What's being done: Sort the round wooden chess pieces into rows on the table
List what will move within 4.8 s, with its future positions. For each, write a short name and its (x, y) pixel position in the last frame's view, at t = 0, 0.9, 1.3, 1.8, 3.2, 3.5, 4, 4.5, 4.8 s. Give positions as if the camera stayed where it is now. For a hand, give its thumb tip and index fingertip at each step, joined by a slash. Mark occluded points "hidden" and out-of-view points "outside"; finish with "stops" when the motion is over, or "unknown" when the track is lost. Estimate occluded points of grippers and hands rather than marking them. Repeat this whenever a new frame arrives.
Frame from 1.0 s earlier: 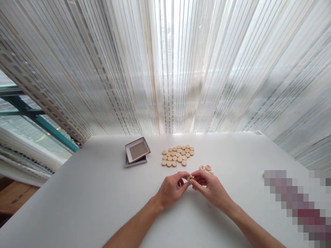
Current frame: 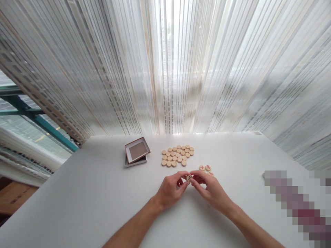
round wooden chess piece with black character: (189, 178) (190, 180) (188, 177) (190, 182) (190, 181) (190, 181) (190, 180) (208, 164) (210, 173)
right hand: (192, 179)/(188, 176) (193, 178)/(189, 178) (193, 178)/(188, 174) (192, 179)/(191, 182) (193, 179)/(192, 183) (193, 179)/(191, 182) (192, 180)/(192, 183) (209, 164)/(207, 162) (210, 171)/(209, 170)

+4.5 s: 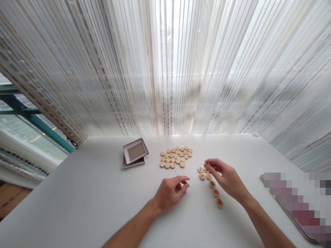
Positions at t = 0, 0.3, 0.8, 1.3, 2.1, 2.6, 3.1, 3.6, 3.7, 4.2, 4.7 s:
round wooden chess piece with black character: (206, 166) (209, 175) (204, 185) stops
round wooden chess piece with red character: (172, 165) (172, 165) (172, 165) (172, 165) (172, 165) (172, 165) (173, 167) (178, 174) (179, 176) (189, 185) (189, 185)
left hand: (186, 186)/(190, 180) (186, 185)/(189, 180) (186, 185)/(190, 181) (187, 186)/(190, 182) (169, 167)/(172, 166) (174, 173)/(174, 164) (174, 174)/(177, 167) (177, 176)/(180, 175) (178, 179)/(182, 177) (190, 186)/(189, 183) (188, 183)/(189, 182)
right hand: (207, 166)/(205, 164) (209, 173)/(207, 172) (204, 183)/(208, 187) (205, 182)/(210, 185) (207, 180)/(219, 181) (205, 175)/(217, 181) (203, 176)/(214, 183) (197, 183)/(206, 189) (196, 184)/(205, 189) (193, 189)/(189, 185) (192, 189)/(188, 186)

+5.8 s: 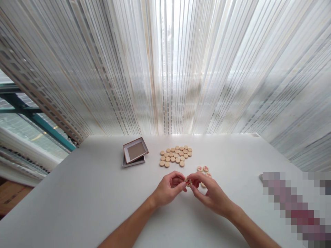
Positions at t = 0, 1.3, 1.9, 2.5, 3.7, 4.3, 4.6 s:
left hand: (187, 184)/(186, 181) (192, 191)/(192, 183) (191, 190)/(191, 181) (191, 188)/(190, 181) stops

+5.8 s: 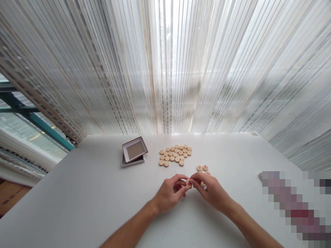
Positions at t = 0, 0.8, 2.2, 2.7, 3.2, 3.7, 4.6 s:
round wooden chess piece with red character: (189, 183) (189, 184) (188, 183) (188, 182) (187, 180) (192, 189) (200, 199)
left hand: (190, 188)/(190, 180) (191, 188)/(191, 182) (191, 188)/(190, 181) (189, 186)/(189, 179) (188, 185)/(187, 178) (189, 194)/(192, 187) (198, 206)/(203, 202)
right hand: (192, 181)/(191, 184) (189, 184)/(192, 185) (191, 184)/(191, 185) (193, 181)/(190, 182) (204, 171)/(200, 166) (213, 159)/(211, 158) (211, 158)/(209, 159)

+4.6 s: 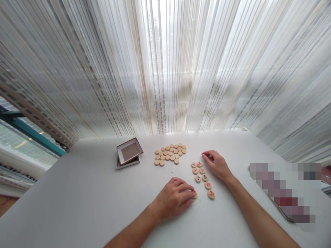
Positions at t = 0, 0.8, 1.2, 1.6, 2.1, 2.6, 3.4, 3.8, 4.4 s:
round wooden chess piece with red character: (194, 194) (200, 189) (200, 188) (200, 187) (200, 186) (200, 186) (200, 186) (200, 186) hidden
round wooden chess piece with dark character: (162, 163) (162, 163) (162, 163) (162, 163) (162, 163) (162, 163) (162, 163) (163, 165) (172, 173)
left hand: (192, 201)/(197, 197) (201, 214)/(206, 193) (201, 215)/(206, 191) (202, 215)/(206, 191) (198, 207)/(202, 185) (200, 210)/(205, 187) (161, 167)/(164, 161) (165, 169)/(168, 167) (173, 176)/(177, 175)
right hand: (204, 155)/(202, 156) (204, 155)/(202, 156) (201, 157)/(199, 156) (200, 158)/(198, 157) (200, 158)/(198, 157) (200, 158)/(198, 157) (200, 158)/(198, 158) (200, 159)/(197, 158) (190, 174)/(186, 172)

